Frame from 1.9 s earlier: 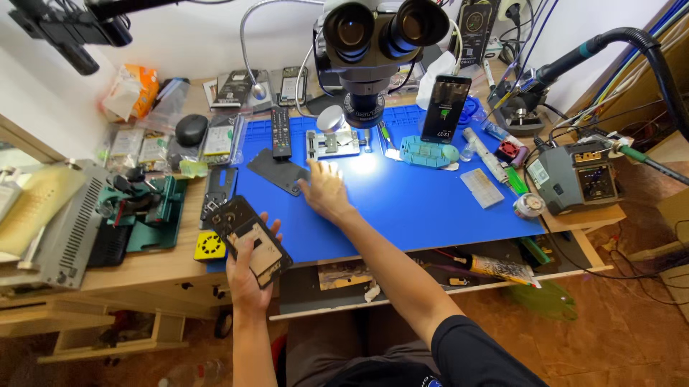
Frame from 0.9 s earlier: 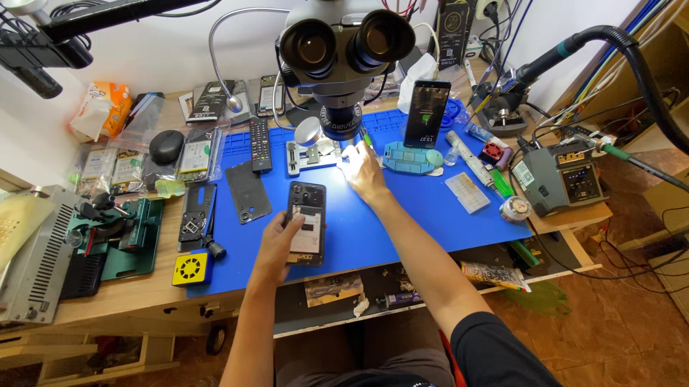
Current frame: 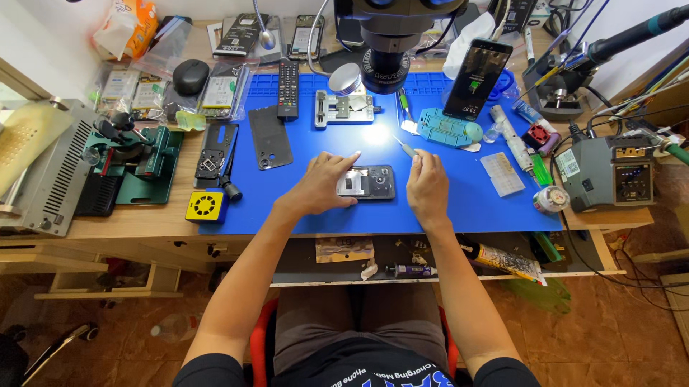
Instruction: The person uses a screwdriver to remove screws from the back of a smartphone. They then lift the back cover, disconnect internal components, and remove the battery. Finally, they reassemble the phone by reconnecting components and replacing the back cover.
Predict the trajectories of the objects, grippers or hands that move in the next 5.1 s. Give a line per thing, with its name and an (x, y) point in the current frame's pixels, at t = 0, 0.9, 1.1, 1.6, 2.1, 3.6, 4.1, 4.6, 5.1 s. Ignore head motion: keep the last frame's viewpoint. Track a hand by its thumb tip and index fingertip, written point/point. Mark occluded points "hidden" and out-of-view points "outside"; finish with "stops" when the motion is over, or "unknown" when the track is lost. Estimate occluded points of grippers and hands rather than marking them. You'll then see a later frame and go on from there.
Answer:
black smartphone with exposed battery: (361, 183) (352, 184) (354, 189) (335, 180) (343, 181) stops
small precision screwdriver: (409, 151) (399, 170) (382, 186) (403, 159) (407, 169) (384, 152) (379, 152) (381, 154) (385, 155)
left hand: (354, 206)/(357, 157) (354, 204)/(323, 170) (359, 218)/(327, 183) (360, 220)/(357, 180) (382, 198)/(363, 164) (381, 195)/(366, 167) stops
right hand: (417, 157)/(415, 153) (411, 162)/(402, 190) (392, 180)/(384, 205) (412, 162)/(406, 174) (400, 165)/(403, 166) (376, 151)/(390, 140) (376, 154)/(376, 137) (378, 162)/(371, 144) (378, 166)/(384, 141)

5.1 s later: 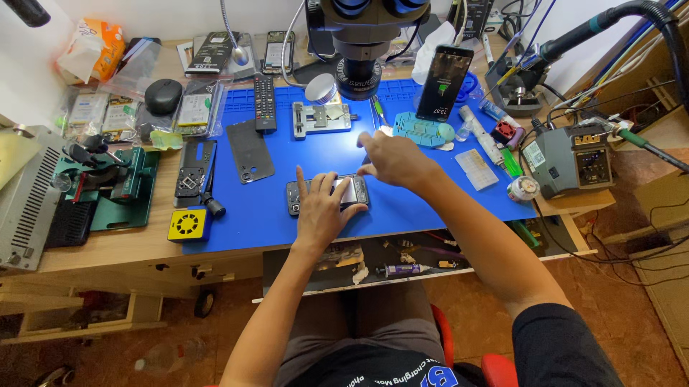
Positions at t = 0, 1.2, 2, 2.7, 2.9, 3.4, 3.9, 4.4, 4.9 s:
small precision screwdriver: (367, 160) (383, 171) (356, 163) (363, 161) (377, 159) (389, 167) (380, 175) (373, 179) (377, 174)
left hand: (365, 204)/(348, 179) (352, 191)/(347, 183) (351, 193)/(347, 184) (350, 192)/(347, 183) (352, 188)/(343, 172) (348, 189)/(341, 190) (353, 189)/(345, 193) (349, 193)/(347, 194) (344, 189)/(346, 188)
right hand: (361, 172)/(364, 147) (371, 171)/(378, 171) (354, 159)/(359, 153) (360, 161)/(365, 157) (368, 161)/(372, 160) (380, 165)/(384, 165) (376, 170)/(377, 174) (370, 175)/(372, 175) (371, 175)/(373, 173)

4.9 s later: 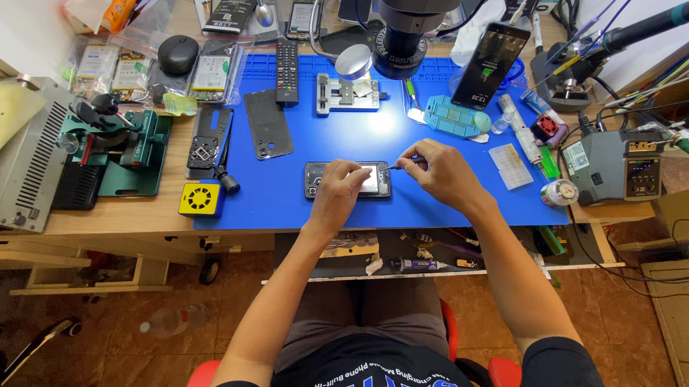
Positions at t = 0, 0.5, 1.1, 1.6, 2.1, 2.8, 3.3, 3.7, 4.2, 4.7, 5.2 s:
small precision screwdriver: (407, 163) (403, 159) (376, 157) (381, 158) (386, 159) (396, 156) (394, 164) (396, 163) (398, 162) (401, 162) (395, 161)
right hand: (400, 164)/(403, 161) (394, 161)/(397, 160) (379, 149)/(393, 160) (381, 162)/(391, 151) (387, 160)/(390, 153) (395, 149)/(403, 148) (393, 170)/(398, 160) (398, 160)/(405, 151) (396, 165)/(391, 148) (397, 178)/(396, 151) (394, 165)/(394, 156)

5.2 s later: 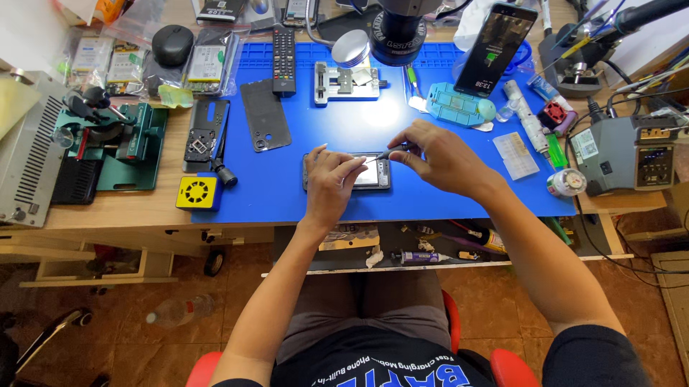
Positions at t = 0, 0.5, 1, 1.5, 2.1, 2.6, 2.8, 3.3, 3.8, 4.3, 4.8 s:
small precision screwdriver: (393, 152) (405, 153) (399, 149) hidden hidden (385, 149) (390, 147) (396, 141) (395, 154) (414, 166) (391, 166)
left hand: (365, 165)/(365, 159) (366, 169)/(364, 167) (367, 169)/(366, 168) (367, 170)/(365, 168) (366, 170)/(365, 169) (365, 168)/(366, 166) (366, 168)/(366, 166) (365, 166)/(362, 162) (365, 165)/(364, 161) (363, 119)/(360, 118) (365, 111)/(353, 114)
right hand: (392, 156)/(393, 147) (399, 154)/(402, 150) (396, 153)/(400, 148) (380, 159)/(395, 146) (378, 147)/(395, 140) (388, 143)/(399, 139) (391, 147)/(401, 140) (394, 141)/(397, 133) (389, 158)/(389, 151) (405, 165)/(408, 162) (391, 167)/(395, 159)

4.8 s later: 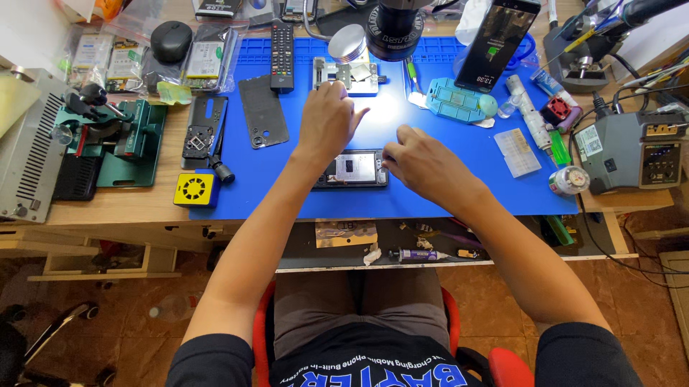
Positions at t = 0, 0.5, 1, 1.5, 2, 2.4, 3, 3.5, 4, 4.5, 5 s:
small precision screwdriver: (388, 163) (399, 162) (389, 161) (379, 160) (383, 157) (386, 155) (399, 157) (394, 158) (388, 159) (395, 149) (402, 158)
left hand: (362, 108)/(350, 111) (236, 259)/(302, 273) (368, 169)/(373, 159) (371, 176)/(372, 170) (371, 177)/(373, 169) (376, 174)/(373, 167) (374, 172)/(372, 169) (372, 172)/(372, 169) (373, 175)/(370, 172) (369, 172)/(372, 165) (371, 171)/(374, 162)
right hand: (387, 164)/(392, 156) (390, 167)/(409, 162) (390, 162)/(400, 163) (382, 157)/(386, 144) (383, 165)/(373, 141) (383, 157)/(392, 148) (394, 158)/(402, 155) (383, 161)/(395, 164) (383, 162)/(375, 139) (390, 151)/(399, 145) (397, 156)/(405, 154)

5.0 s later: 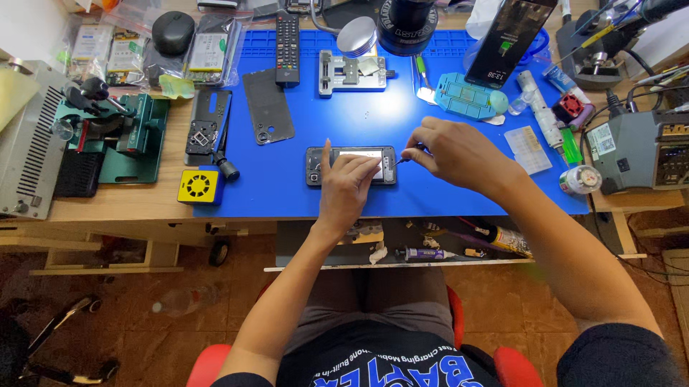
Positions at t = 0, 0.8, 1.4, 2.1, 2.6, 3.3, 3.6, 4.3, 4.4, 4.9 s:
small precision screwdriver: (411, 155) (410, 156) (397, 156) (411, 143) (434, 161) (430, 163) stops
left hand: (379, 168)/(382, 159) (381, 171)/(377, 172) (379, 172)/(376, 172) (372, 164)/(377, 155) (378, 161)/(382, 155) (380, 162)/(385, 153) (382, 165)/(386, 157) (382, 168)/(380, 165) stops
right hand: (407, 152)/(414, 150) (406, 158)/(410, 151) (403, 164)/(406, 148) (409, 147)/(415, 138) (422, 163)/(424, 158) stops

